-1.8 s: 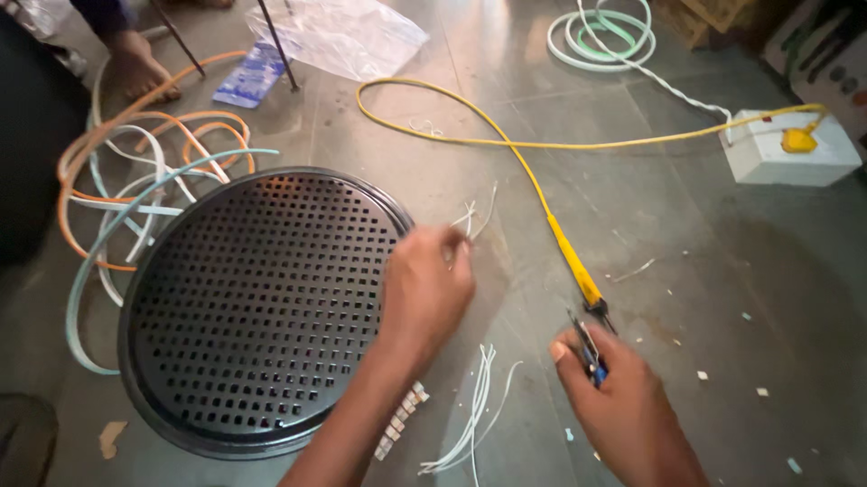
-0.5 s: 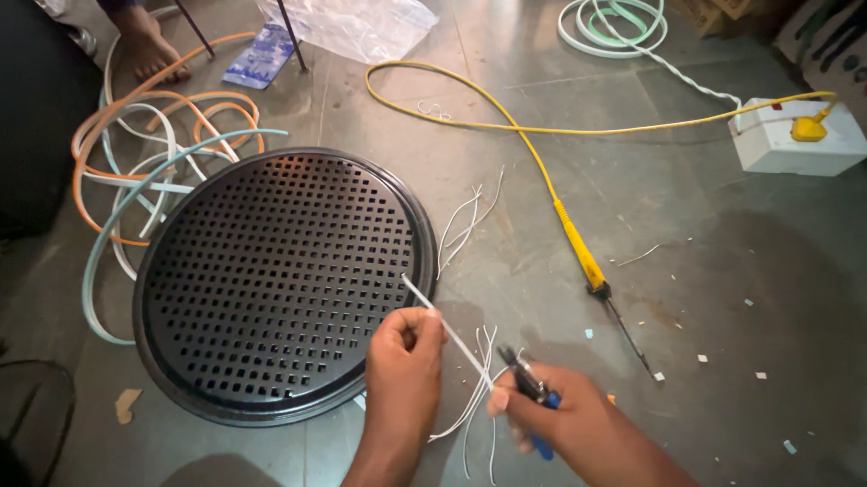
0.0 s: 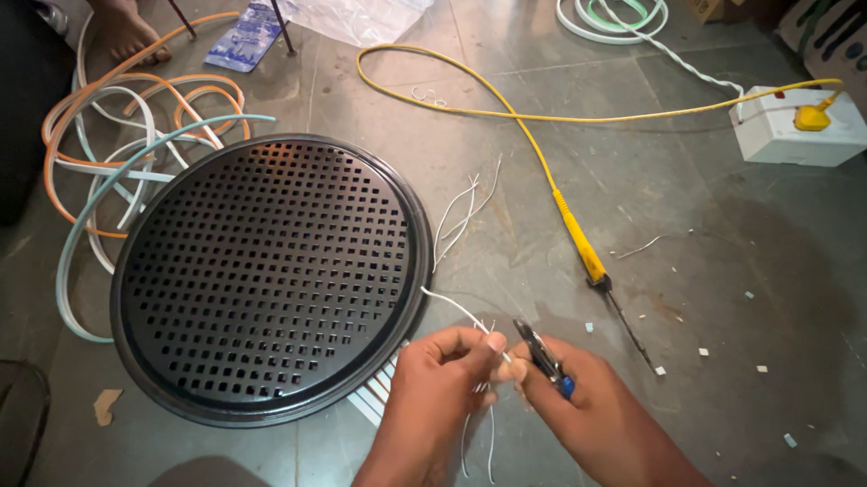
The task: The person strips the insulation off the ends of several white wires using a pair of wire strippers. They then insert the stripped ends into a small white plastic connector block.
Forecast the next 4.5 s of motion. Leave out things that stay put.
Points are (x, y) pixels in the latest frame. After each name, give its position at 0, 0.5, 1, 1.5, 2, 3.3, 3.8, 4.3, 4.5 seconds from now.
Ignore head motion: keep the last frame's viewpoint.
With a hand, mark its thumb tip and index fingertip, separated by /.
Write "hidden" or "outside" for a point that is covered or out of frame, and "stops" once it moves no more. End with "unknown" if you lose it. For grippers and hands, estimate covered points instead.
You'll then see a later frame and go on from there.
blue-handled wire strippers: (545, 361) (531, 374) (530, 373) (531, 374) (536, 372) (571, 359) (577, 360) (590, 346) (555, 354)
short white wire: (477, 321) (457, 302) (457, 302) (459, 301) (461, 303) (486, 306) (505, 324) (500, 354) (486, 355)
left hand: (499, 338)/(503, 358) (473, 311)/(487, 323) (474, 310)/(488, 321) (476, 312)/(488, 324) (475, 306)/(490, 322) (500, 323)/(495, 329) (504, 316)/(502, 315) (524, 334)/(516, 345) (515, 327)/(512, 333)
right hand: (518, 371)/(518, 385) (521, 384)/(522, 365) (518, 384)/(513, 361) (519, 384)/(520, 363) (515, 378)/(512, 369) (536, 351)/(538, 336) (542, 354)/(543, 343) (561, 334)/(567, 322) (535, 350)/(540, 333)

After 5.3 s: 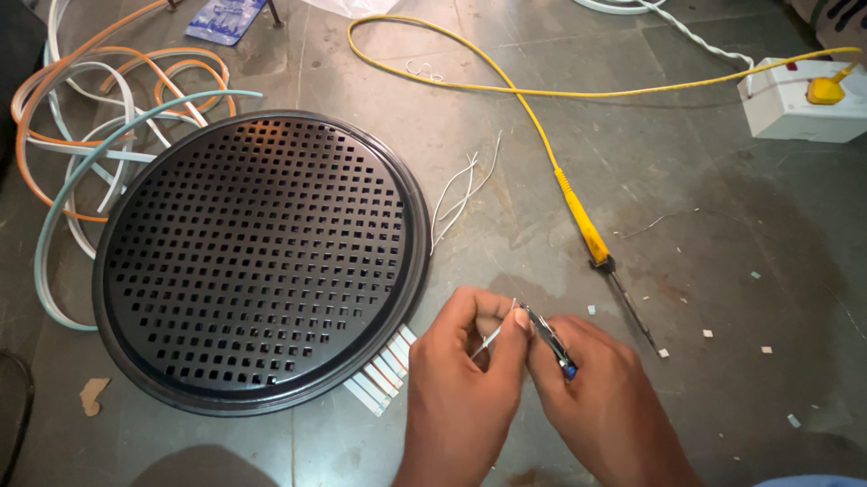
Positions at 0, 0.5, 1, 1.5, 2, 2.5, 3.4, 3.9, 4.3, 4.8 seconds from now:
blue-handled wire strippers: (551, 342) (573, 326) (563, 333) (558, 341) (557, 338) (571, 327) (563, 341) (558, 339) (555, 339) (555, 348)
short white wire: (488, 340) (485, 322) (470, 325) (484, 326) (484, 325) (481, 328) (487, 343) (487, 344) (492, 336) (501, 337)
left hand: (523, 319)/(517, 329) (517, 315)/(498, 331) (501, 304)/(507, 317) (516, 314)/(516, 322) (522, 316)/(514, 316) (514, 309)/(514, 312) (518, 310)/(525, 318) (517, 314)/(522, 316) (527, 315)/(522, 315) (527, 320)/(509, 334)
right hand: (533, 334)/(543, 346) (546, 317)/(554, 362) (541, 323)/(548, 302) (549, 342)/(539, 303) (545, 342)/(533, 305) (542, 312)/(548, 305) (534, 328)/(535, 314) (528, 331)/(534, 325) (531, 334)/(538, 321) (534, 333)/(535, 332)

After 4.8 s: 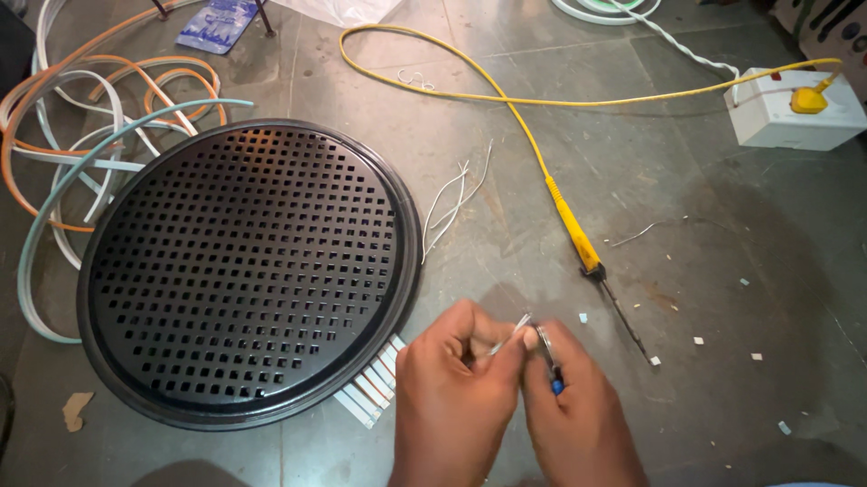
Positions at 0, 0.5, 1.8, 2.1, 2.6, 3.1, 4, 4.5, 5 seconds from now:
blue-handled wire strippers: (550, 360) (566, 324) (584, 324) (557, 347) (562, 344) (540, 358) (518, 377) stops
short white wire: (496, 349) (484, 312) (462, 198) stops
short white wire: hidden hidden (468, 358) (458, 318) (446, 303) (456, 299) (442, 293) (440, 296) (445, 301)
left hand: (522, 333)/(504, 347) (486, 310)/(495, 320) (476, 417)/(454, 406) (479, 362)/(468, 376) (458, 323)/(459, 336) (492, 336)/(489, 350) (468, 319)/(474, 328) (462, 314)/(469, 322) (465, 319)/(474, 331)
right hand: (529, 345)/(529, 344) (541, 322)/(542, 281) (551, 317)/(562, 342) (555, 317)/(550, 307) (532, 339)/(519, 345) (509, 362)/(507, 374) (503, 382)/(498, 350) (507, 383)/(510, 373) (509, 384)/(501, 357)

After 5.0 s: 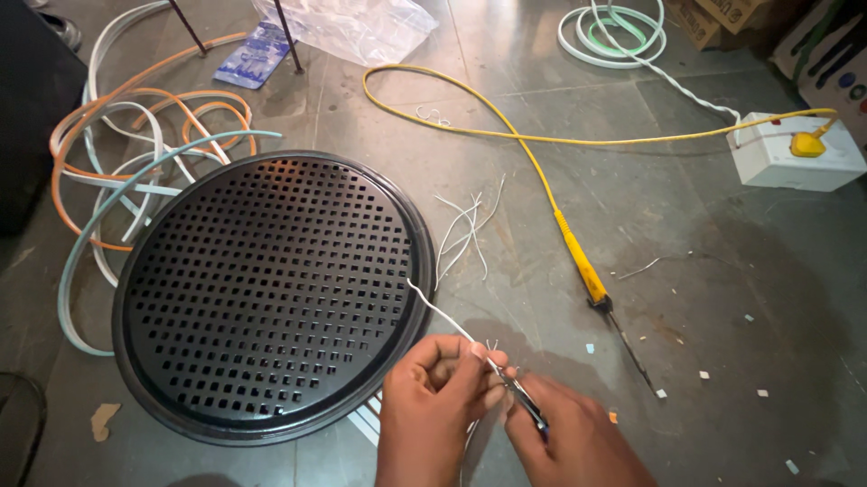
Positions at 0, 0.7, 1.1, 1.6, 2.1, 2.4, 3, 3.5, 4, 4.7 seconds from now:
blue-handled wire strippers: (526, 402) (539, 401) (563, 386) (567, 385) (570, 379) (543, 388) (543, 388) (576, 369) (561, 371) (544, 383)
short white wire: (457, 326) (458, 328) (495, 344) (503, 357) (497, 384) (480, 388) (485, 384) (473, 376) (465, 366) (493, 376)
left hand: (475, 343)/(483, 355) (475, 345)/(481, 353) (494, 362)/(487, 353) (483, 345)/(479, 343) (517, 377)/(508, 377) (508, 360)/(504, 357) (511, 359)/(506, 360) (508, 364)/(477, 383) (493, 346)/(495, 331) (515, 366)/(504, 356)
right hand: (516, 409)/(508, 382) (515, 397)/(525, 388) (534, 374)/(538, 358) (535, 380)/(538, 367) (544, 371)/(551, 359) (526, 390)/(529, 369) (526, 387)/(532, 386) (551, 357)/(546, 387) (549, 374)/(552, 343) (532, 380)/(532, 362)

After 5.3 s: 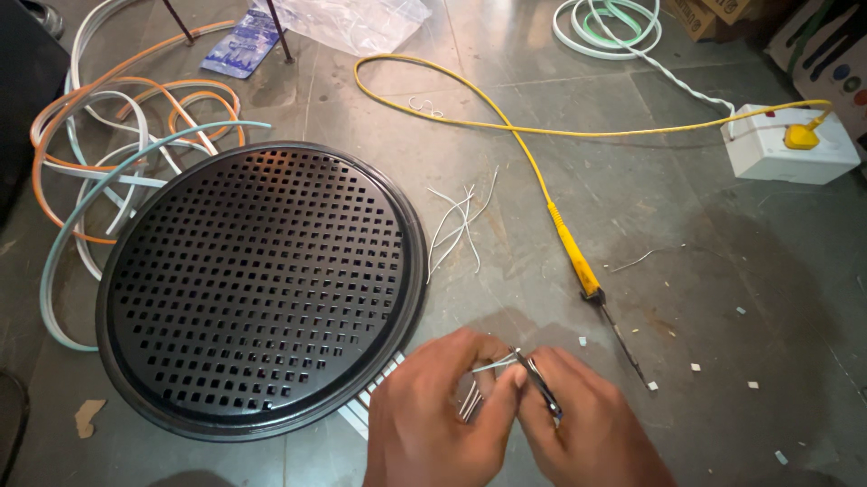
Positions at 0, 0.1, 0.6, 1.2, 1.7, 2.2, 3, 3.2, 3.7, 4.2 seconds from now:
blue-handled wire strippers: (539, 386) (539, 388) (569, 368) (543, 361) (564, 357) (560, 356) (595, 352) (549, 381) (530, 391) (523, 406)
short white wire: (488, 367) (485, 373) (456, 367) (436, 231) (437, 240) stops
short white wire: hidden hidden hidden hidden (464, 392) (467, 385) (498, 384) (469, 346) (474, 336) (441, 337)
left hand: (510, 376)/(495, 361) (517, 376)/(492, 367) (482, 350)/(488, 348) (453, 224)/(441, 206) (456, 440)/(449, 402) (456, 428)/(445, 410) (479, 425)/(468, 412) (473, 362)/(476, 370) (493, 370)/(495, 378) (467, 347)/(473, 367)
right hand: (523, 386)/(532, 378) (524, 390)/(532, 384) (547, 360)/(547, 347) (530, 382)/(529, 340) (535, 373)/(533, 348) (547, 362)/(522, 340) (564, 344)/(571, 347) (508, 388)/(515, 384) (494, 393)/(486, 386) (503, 407)/(507, 377)

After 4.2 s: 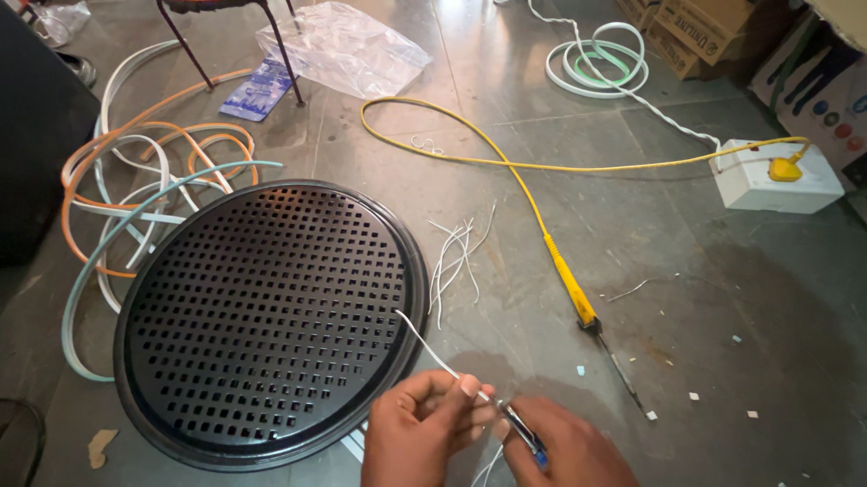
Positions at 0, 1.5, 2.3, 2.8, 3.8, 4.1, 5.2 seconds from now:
blue-handled wire strippers: (524, 433) (520, 428) (545, 413) (541, 422) (567, 414) (535, 409) (531, 407)
short white wire: (444, 365) (447, 367) (450, 366) (468, 369) (493, 394) (465, 383) (470, 386)
left hand: (468, 374)/(475, 393) (478, 379)/(485, 397) (476, 379)/(483, 401) (497, 379)/(502, 399) (509, 397)/(506, 403) (473, 382)/(471, 380) (482, 384)/(480, 387)
right hand: (504, 433)/(508, 405) (516, 436)/(519, 420) (510, 405)/(514, 379) (513, 416)/(515, 387) (536, 404)/(538, 393) (512, 404)/(514, 346) (521, 410)/(519, 360)

